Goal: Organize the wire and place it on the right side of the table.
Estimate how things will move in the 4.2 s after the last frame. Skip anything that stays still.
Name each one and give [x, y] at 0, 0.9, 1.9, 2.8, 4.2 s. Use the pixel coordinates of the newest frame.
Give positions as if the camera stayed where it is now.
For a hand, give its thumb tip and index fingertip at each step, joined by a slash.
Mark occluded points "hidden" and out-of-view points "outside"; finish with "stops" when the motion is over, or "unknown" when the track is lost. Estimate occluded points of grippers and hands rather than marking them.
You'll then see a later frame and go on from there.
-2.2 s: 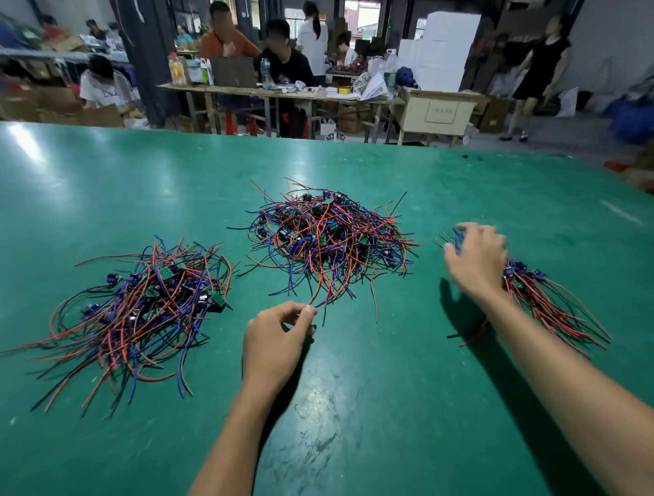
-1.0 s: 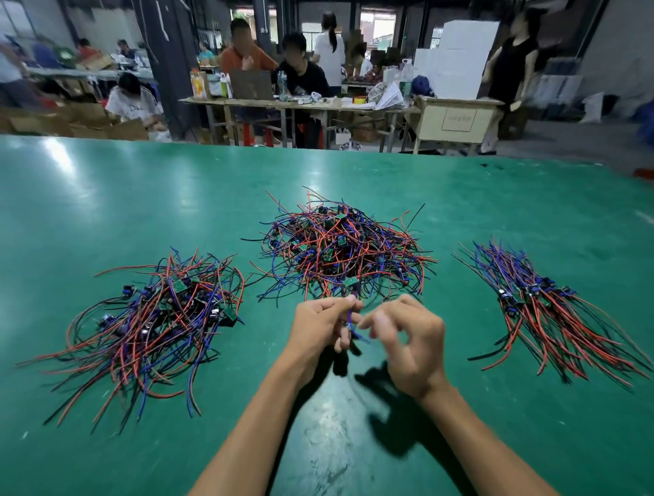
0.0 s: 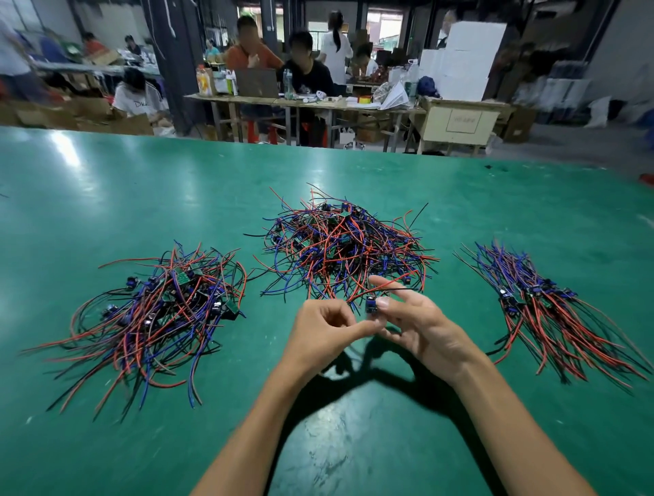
small green circuit board with wires: [372, 305] [203, 261] [238, 328] stops
small green circuit board with wires: hidden [345, 316] [381, 316] [398, 317] [363, 332]
left hand: [381, 323]/[354, 338] [220, 253]/[237, 248] [335, 277]/[336, 255] [387, 325]/[404, 312] [372, 313]/[382, 321]
right hand: [378, 305]/[364, 279] [390, 287]/[394, 272] [426, 274]/[421, 276] [412, 281]/[397, 265] [370, 300]/[351, 306]

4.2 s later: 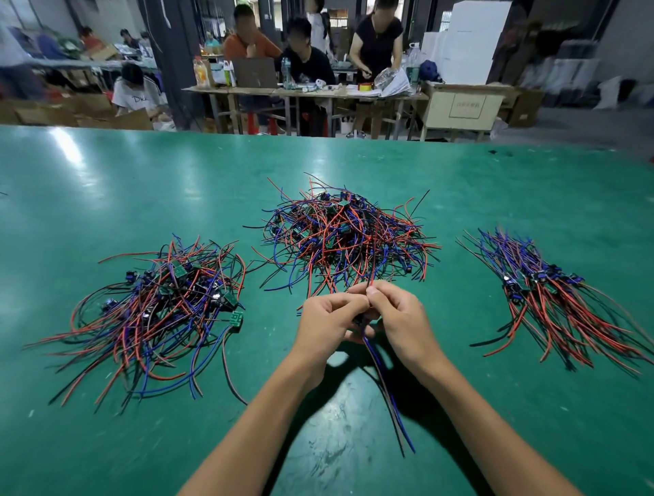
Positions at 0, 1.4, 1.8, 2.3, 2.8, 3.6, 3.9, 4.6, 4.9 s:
small green circuit board with wires: [362, 322] [367, 332] [379, 357] [350, 296] [366, 279] [375, 322] [372, 317] [367, 330] [372, 349]
left hand: [371, 302]/[381, 310] [373, 310]/[378, 322] [398, 336]/[396, 348] [354, 278]/[365, 277] [354, 278]/[354, 275] [373, 308]/[380, 296] [369, 304]/[378, 302] [374, 314]/[377, 324] [382, 339]/[382, 350]
right hand: [369, 289]/[350, 296] [380, 287]/[363, 295] [420, 280]/[410, 279] [391, 274]/[381, 273] [383, 271]/[375, 280] [374, 300]/[374, 302] [369, 288]/[356, 294] [379, 287]/[361, 295] [412, 279]/[399, 276]

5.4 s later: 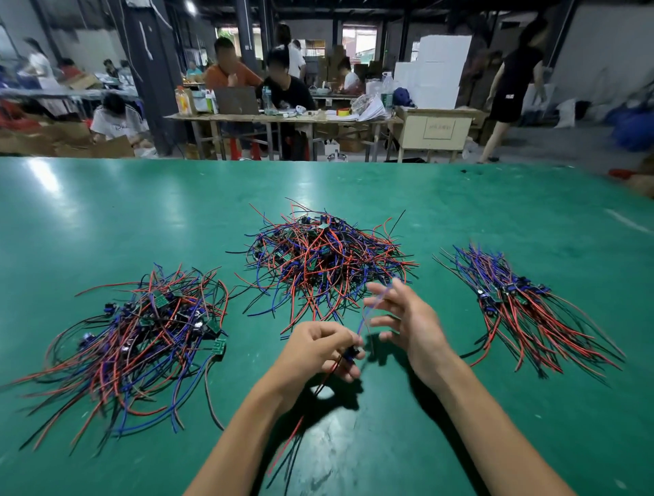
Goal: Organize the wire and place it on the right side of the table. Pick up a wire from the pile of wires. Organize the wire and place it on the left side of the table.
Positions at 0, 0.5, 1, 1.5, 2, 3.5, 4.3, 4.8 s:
small green circuit board with wires: [349, 354] [352, 318] [352, 299] [383, 305] hidden [508, 289] stops
left hand: [355, 340]/[361, 351] [335, 321]/[342, 321] [317, 322]/[327, 308] [337, 318]/[336, 307] [335, 324]/[339, 318] [217, 287]/[213, 265] [333, 323]/[334, 304] [180, 294]/[168, 289]
right hand: [387, 283]/[364, 289] [374, 292]/[365, 295] [379, 290]/[377, 284] [407, 276]/[400, 273] [486, 262]/[500, 249] [345, 319]/[358, 301] [350, 313]/[351, 322] [348, 313]/[332, 285]

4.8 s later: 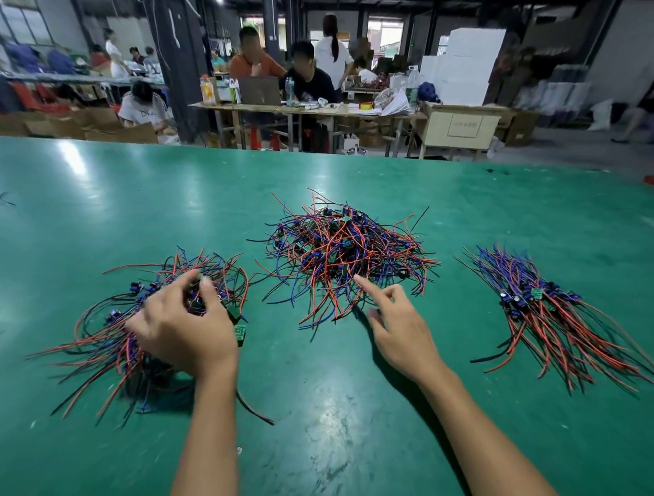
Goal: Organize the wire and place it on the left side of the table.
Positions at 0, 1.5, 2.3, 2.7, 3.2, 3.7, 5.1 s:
small green circuit board with wires: hidden [357, 293] [361, 297] [358, 298] [360, 293] [161, 292] [161, 292]
left hand: [204, 277]/[193, 272] [353, 302]/[352, 282] [361, 305]/[355, 286] [356, 307]/[355, 294] [340, 293]/[344, 290] [193, 298]/[174, 282] [348, 298]/[344, 307]
right hand: [368, 307]/[353, 278] [366, 285]/[355, 287] [370, 289]/[359, 286] [369, 289]/[371, 283] [375, 286]/[374, 279] [359, 311]/[365, 312] [372, 330]/[383, 329]

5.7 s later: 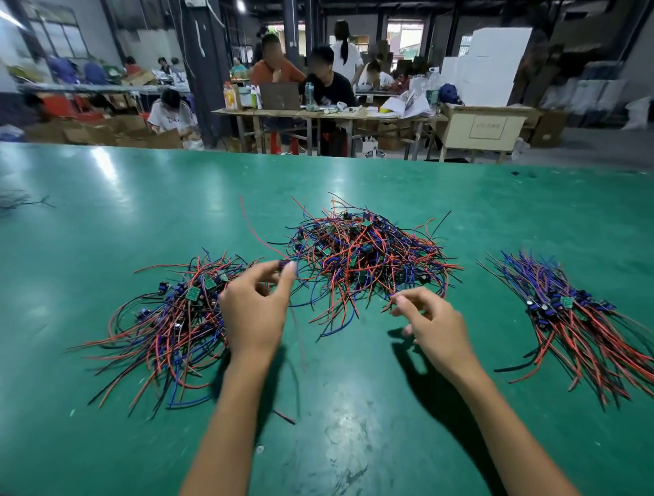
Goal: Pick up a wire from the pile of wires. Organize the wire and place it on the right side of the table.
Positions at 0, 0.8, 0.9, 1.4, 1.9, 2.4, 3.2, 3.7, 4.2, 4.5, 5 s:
small green circuit board with wires: hidden hidden hidden [405, 317] [387, 309] [390, 323] hidden hidden hidden hidden hidden
small green circuit board with wires: hidden hidden hidden hidden hidden hidden [386, 318] [377, 296] [376, 322] stops
left hand: [294, 263]/[292, 263] [353, 304]/[353, 306] [369, 307]/[372, 307] [361, 305]/[342, 301] [384, 303]/[387, 307] [388, 296]/[386, 308] [296, 253]/[306, 254] [380, 303]/[384, 299] [387, 309]/[395, 315] [387, 311]/[392, 308] [392, 309]/[392, 311]
right hand: [400, 295]/[393, 300] [374, 307]/[373, 318] [374, 302]/[371, 320] [401, 296]/[397, 310] [397, 293]/[393, 295] [393, 294]/[394, 301] [371, 304]/[366, 302] [380, 294]/[375, 287] [388, 292]/[379, 291] [398, 288]/[388, 281] [394, 291]/[388, 284]

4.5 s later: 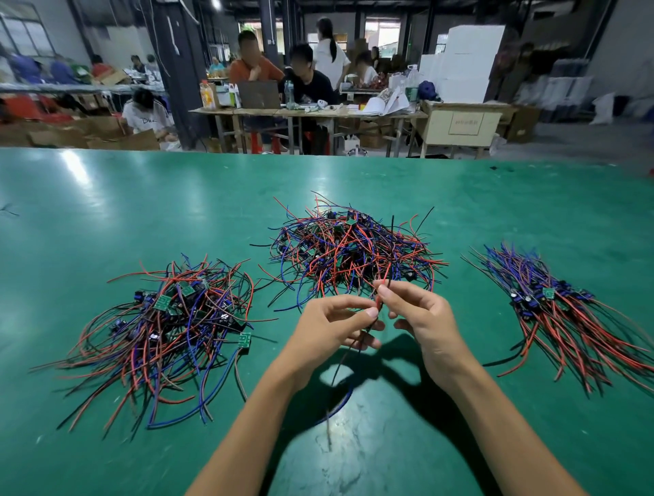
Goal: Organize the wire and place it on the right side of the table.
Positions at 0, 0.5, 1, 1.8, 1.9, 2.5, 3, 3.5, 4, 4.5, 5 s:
small green circuit board with wires: [366, 323] [368, 326] [369, 320] [356, 332] [356, 335] [357, 336] [357, 333] [352, 334] [361, 349] [356, 358] [341, 307]
left hand: [374, 311]/[379, 308] [379, 308]/[380, 311] [372, 304]/[379, 305] [372, 316]/[372, 306] [370, 316]/[371, 309] [371, 312]/[374, 316] [371, 312]/[376, 313] [365, 309]/[371, 311] [387, 328]/[388, 336] [393, 338]/[392, 345] [350, 287]/[358, 293]
right hand: [384, 287]/[374, 280] [381, 290]/[375, 283] [381, 290]/[375, 280] [370, 304]/[369, 288] [370, 304]/[373, 288] [372, 303]/[370, 291] [375, 295]/[377, 294] [368, 301]/[359, 301] [414, 292]/[399, 287] [421, 290]/[422, 288] [370, 307]/[382, 287]

